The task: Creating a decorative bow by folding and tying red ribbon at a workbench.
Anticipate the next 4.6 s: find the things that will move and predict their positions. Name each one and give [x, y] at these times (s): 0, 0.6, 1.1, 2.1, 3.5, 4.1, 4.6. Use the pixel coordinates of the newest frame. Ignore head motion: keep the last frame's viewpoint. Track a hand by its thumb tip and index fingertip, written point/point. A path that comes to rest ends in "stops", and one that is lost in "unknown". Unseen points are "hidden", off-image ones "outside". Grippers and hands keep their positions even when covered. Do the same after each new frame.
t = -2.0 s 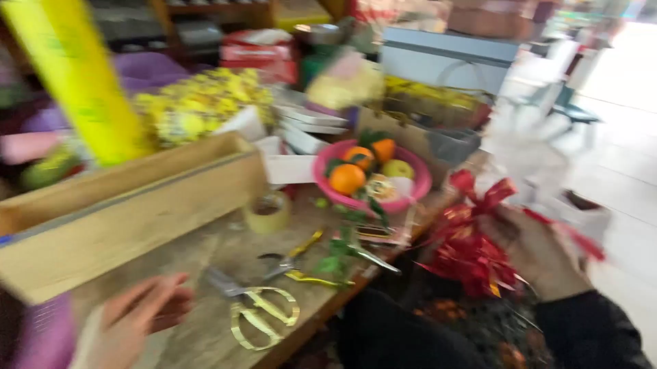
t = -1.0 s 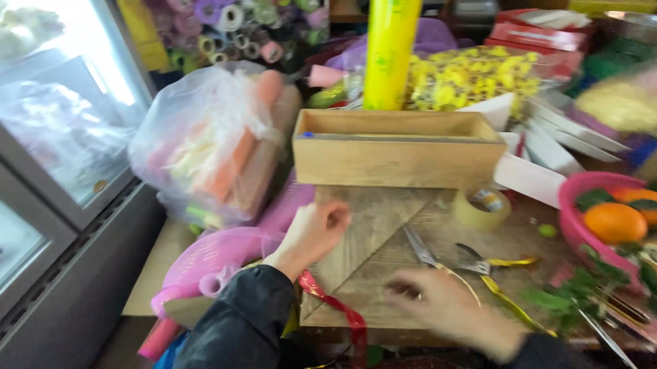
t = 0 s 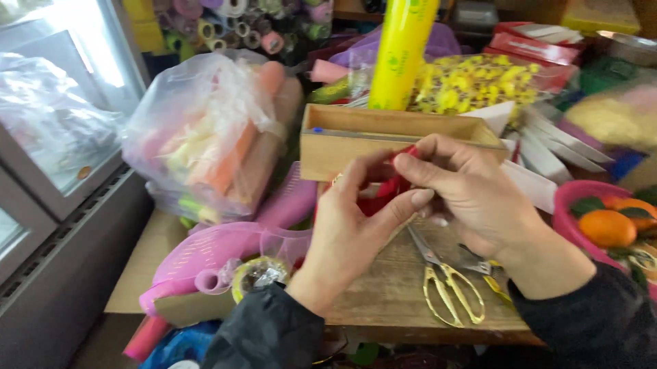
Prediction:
long red ribbon with gold lettering: [382, 191] [443, 213] [378, 235] [445, 233] [461, 232] [468, 242] [434, 223]
left hand: [423, 198]/[400, 155] [438, 221]/[441, 223] [387, 195]/[383, 200] [455, 232]/[453, 225] [450, 227]/[447, 234] [455, 235]/[465, 228] [436, 214]/[437, 218]
right hand: [402, 161]/[418, 167] [493, 160]/[477, 165] [436, 254]/[443, 260] [498, 202]/[491, 204] [516, 207]/[516, 205] [507, 225]/[495, 225] [479, 232]/[471, 227]

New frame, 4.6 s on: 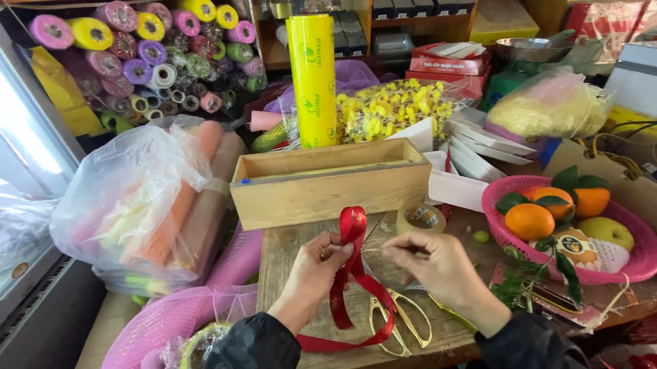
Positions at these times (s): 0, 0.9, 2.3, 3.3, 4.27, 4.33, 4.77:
long red ribbon with gold lettering: [351, 256] [363, 257] [361, 257] [366, 251] [400, 255] [408, 249] [492, 244]
left hand: [351, 247]/[354, 250] [356, 243]/[357, 249] [357, 246]/[359, 241] [357, 244]/[349, 227] [393, 258]/[402, 254] [404, 276]/[416, 277] [375, 322]/[373, 317]
right hand: [387, 258]/[382, 254] [373, 260]/[373, 261] [381, 249]/[376, 253] [380, 245]/[376, 251] [404, 231]/[395, 229] [419, 222]/[410, 220] [559, 183]/[561, 189]

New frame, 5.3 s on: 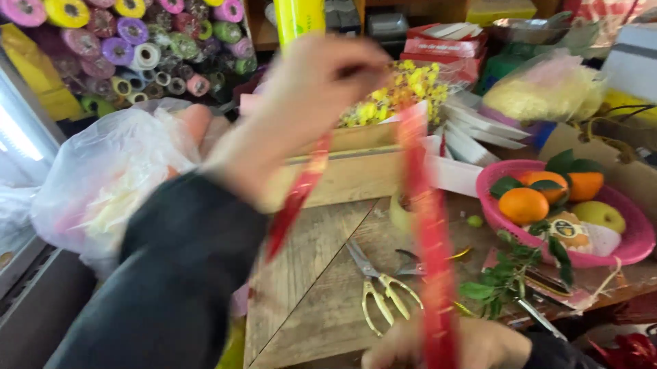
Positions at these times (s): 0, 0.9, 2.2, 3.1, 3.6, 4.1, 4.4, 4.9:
long red ribbon with gold lettering: [423, 205] [374, 265] [379, 259] [383, 253] [392, 255] [393, 257] [410, 242] [396, 246]
left hand: [380, 93]/[364, 103] [368, 233]/[368, 245] [367, 254]/[372, 232] [382, 255]/[382, 225] [389, 264]/[389, 228] [388, 264]/[390, 226] [359, 258]/[349, 234] [363, 251]/[358, 240]
right hand: outside [361, 293]/[366, 297] [384, 240]/[387, 252] [389, 235]/[384, 239] [385, 246]/[381, 251] [388, 245]/[383, 249] [403, 236]/[403, 244] [399, 244]/[390, 246]

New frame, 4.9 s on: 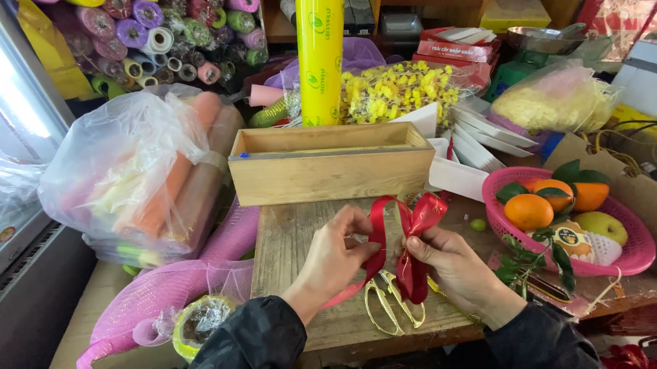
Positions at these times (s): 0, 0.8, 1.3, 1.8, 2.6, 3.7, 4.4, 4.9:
long red ribbon with gold lettering: [408, 244] [399, 246] [402, 248] [402, 254] [407, 229] [378, 330] [377, 266] [388, 260]
left hand: [375, 247]/[371, 236] [382, 257]/[392, 232] [391, 258]/[397, 228] [388, 268]/[399, 223] [380, 201]/[391, 206] [404, 285]/[404, 315] [355, 236]/[350, 235] [368, 259]/[369, 233]
right hand: [409, 242]/[400, 244] [398, 241]/[390, 239] [405, 242]/[400, 240] [393, 251]/[391, 252] [432, 306]/[410, 302] [356, 366]/[354, 357] [378, 262]/[376, 262] [390, 251]/[380, 259]

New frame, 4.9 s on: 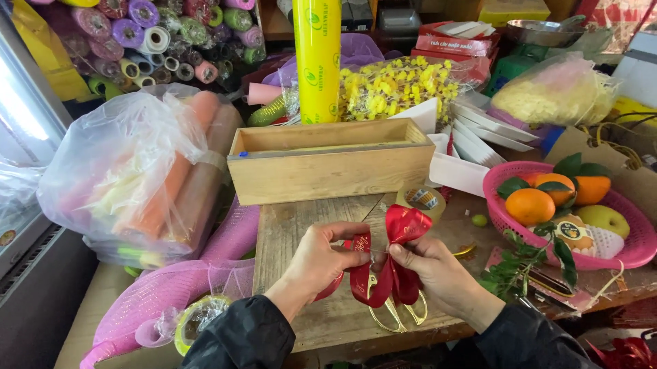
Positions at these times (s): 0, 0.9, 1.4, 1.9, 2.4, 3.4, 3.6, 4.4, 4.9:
long red ribbon with gold lettering: [390, 256] [390, 252] [396, 248] [393, 256] [409, 243] [400, 247] [397, 248] [403, 249] [398, 257]
left hand: [370, 256]/[371, 230] [375, 263]/[376, 221] [378, 258]/[379, 218] [389, 270]/[394, 228] [375, 273]/[357, 240] [373, 258]/[380, 227] [374, 259]/[383, 230] [387, 262]/[391, 226] [384, 264]/[392, 225]
right hand: [392, 248]/[382, 256] [387, 244]/[390, 259] [396, 239]/[393, 247] [385, 252]/[380, 255] [406, 235]/[402, 243] [402, 240]/[392, 246] [399, 243]/[395, 250] [401, 241]/[399, 251] [388, 250]/[386, 251]

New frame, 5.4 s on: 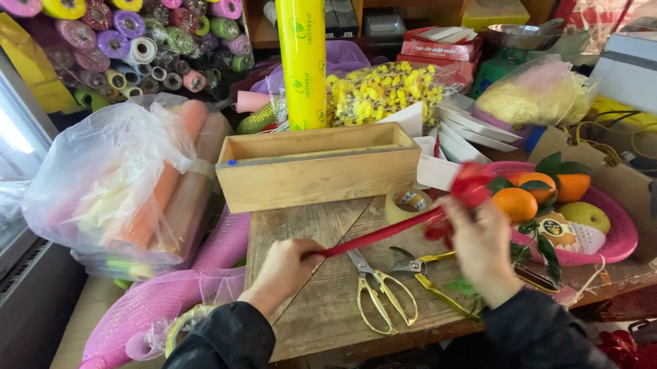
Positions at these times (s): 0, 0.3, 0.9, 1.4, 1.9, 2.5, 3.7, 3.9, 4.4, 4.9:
long red ribbon with gold lettering: [457, 205] [482, 210] [380, 274] [359, 307] [369, 285] [512, 190] [366, 283] [379, 261] [387, 260] [386, 262]
left hand: [322, 259]/[326, 254] [397, 287]/[409, 292] [349, 254]/[358, 319] [355, 249]/[360, 249] [330, 239]/[326, 234] [266, 203]/[275, 223] [357, 232]/[364, 240] [353, 238]/[348, 244] [351, 254]/[359, 237] [364, 271]/[369, 240]
right hand: [451, 199]/[449, 199] [476, 196]/[479, 194] [376, 283]/[372, 288] [370, 339]/[354, 343] [386, 294]/[358, 287] [504, 202]/[500, 171] [366, 301]/[359, 296] [382, 252]/[376, 248] [389, 254]/[378, 260] [388, 256]/[385, 265]

